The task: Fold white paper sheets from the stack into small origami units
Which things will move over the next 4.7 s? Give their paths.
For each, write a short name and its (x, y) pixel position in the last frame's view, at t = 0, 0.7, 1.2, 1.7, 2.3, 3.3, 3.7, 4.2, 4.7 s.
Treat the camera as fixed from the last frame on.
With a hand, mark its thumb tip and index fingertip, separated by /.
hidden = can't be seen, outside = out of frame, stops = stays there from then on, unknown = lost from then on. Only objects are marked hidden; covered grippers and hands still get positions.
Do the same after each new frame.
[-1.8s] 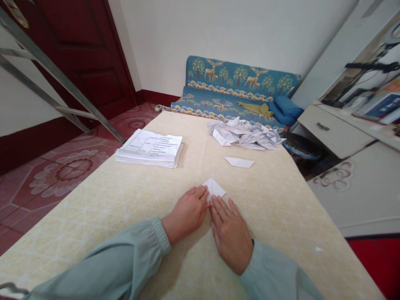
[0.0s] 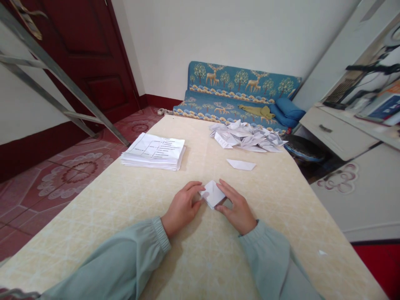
folded white paper origami piece: (212, 195) (210, 200) (211, 198) (210, 201) (208, 201) (208, 202) (208, 202) (205, 198) (206, 193)
left hand: (200, 201)/(207, 190) (203, 202)/(210, 197) (207, 192)/(205, 192) (205, 192)/(201, 198) (196, 197)/(198, 200) (205, 193)/(202, 195) (204, 194)/(203, 190) (206, 193)/(204, 196) (206, 190)/(205, 194)
right hand: (219, 204)/(216, 183) (220, 203)/(212, 199) (217, 192)/(219, 198) (218, 191)/(218, 198) (218, 201)/(215, 201) (213, 194)/(216, 192) (213, 194)/(215, 194) (211, 189)/(213, 191) (211, 189)/(211, 189)

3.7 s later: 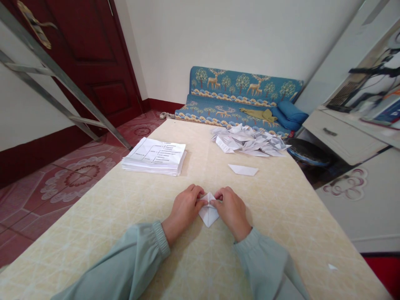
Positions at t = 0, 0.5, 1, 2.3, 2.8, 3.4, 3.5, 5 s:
folded white paper origami piece: (209, 209) (206, 205) (207, 201) (211, 208) (212, 210) (205, 207) (203, 205) (205, 203)
left hand: (205, 201)/(204, 197) (207, 200)/(205, 203) (207, 197)/(206, 201) (210, 204)/(207, 206) (206, 200)/(205, 212) (210, 205)/(204, 204) (208, 202)/(203, 198) (203, 201)/(209, 204)

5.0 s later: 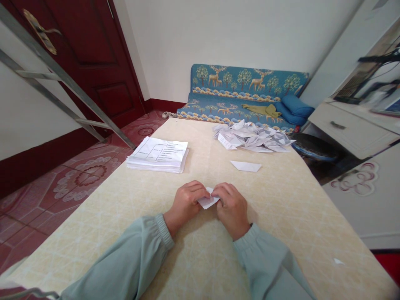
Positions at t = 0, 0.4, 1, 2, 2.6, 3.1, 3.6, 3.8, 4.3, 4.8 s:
left hand: (206, 197)/(211, 200) (205, 195)/(211, 199) (206, 208)/(208, 205) (202, 194)/(200, 196) (200, 196)/(200, 189) (203, 195)/(204, 191) (206, 195)/(206, 193) (209, 196)/(207, 197) (206, 193)/(203, 192) (205, 195)/(202, 190)
right hand: (222, 199)/(212, 198) (224, 198)/(212, 195) (212, 204)/(209, 206) (213, 193)/(215, 198) (213, 196)/(215, 192) (211, 195)/(212, 196) (209, 192)/(208, 194) (209, 193)/(209, 196) (217, 190)/(217, 193) (217, 189)/(218, 193)

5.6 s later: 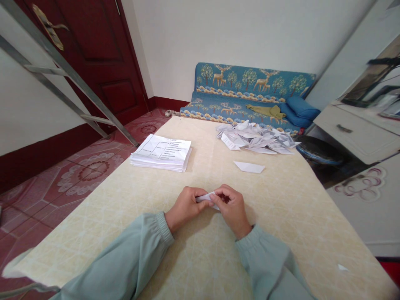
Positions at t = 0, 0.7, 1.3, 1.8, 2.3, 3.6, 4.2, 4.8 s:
folded white paper origami piece: (209, 199) (205, 188) (205, 192) (214, 194) (214, 195) (212, 198) stops
left hand: (213, 202)/(208, 206) (208, 191)/(203, 198) (208, 193)/(200, 188) (207, 189)/(208, 184) (206, 189)/(206, 186) (210, 196)/(208, 192) (209, 194)/(210, 204) (201, 183)/(206, 184)

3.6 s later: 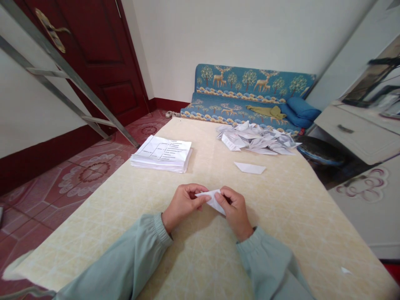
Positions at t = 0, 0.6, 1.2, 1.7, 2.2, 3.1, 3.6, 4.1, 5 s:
folded white paper origami piece: (212, 199) (212, 202) (212, 202) (217, 203) (215, 189) (209, 194) (217, 196) (210, 204) (218, 204)
left hand: (211, 197)/(209, 193) (209, 196)/(210, 205) (202, 184)/(207, 185) (202, 186)/(206, 188) (210, 193)/(212, 188) (216, 208)/(208, 196) (218, 206)/(212, 202) (205, 199)/(211, 192) (218, 221)/(218, 209)
right hand: (217, 194)/(220, 205) (216, 194)/(217, 206) (216, 194)/(218, 207) (220, 194)/(229, 206) (225, 189)/(217, 187) (214, 196)/(208, 200) (217, 198)/(217, 203) (216, 199)/(217, 208) (218, 196)/(217, 202)

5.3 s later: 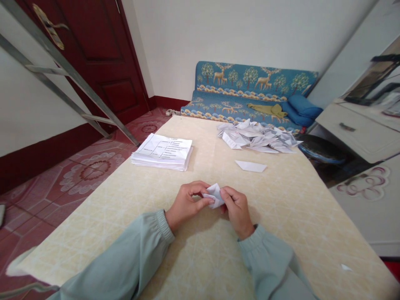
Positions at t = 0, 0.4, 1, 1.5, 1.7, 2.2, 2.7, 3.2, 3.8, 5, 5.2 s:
folded white paper origami piece: (214, 196) (209, 194) (208, 201) (215, 191) (214, 188) (210, 194) (212, 192) (212, 190) (207, 196) (209, 192) (209, 190)
left hand: (214, 200)/(211, 200) (213, 196)/(209, 181) (212, 195)/(212, 197) (212, 190)/(214, 185) (213, 193)/(213, 184) (212, 192)/(210, 184) (211, 191)/(207, 186) (210, 191)/(208, 184) (209, 192)/(208, 192) (205, 186)/(203, 186) (205, 186)/(203, 187)
right hand: (221, 191)/(220, 204) (211, 195)/(214, 204) (210, 196)/(212, 202) (220, 188)/(222, 192) (220, 188)/(221, 193) (214, 192)/(212, 197) (217, 190)/(215, 188) (220, 189)/(215, 184) (214, 192)/(210, 191) (220, 192)/(216, 186) (217, 195)/(215, 185)

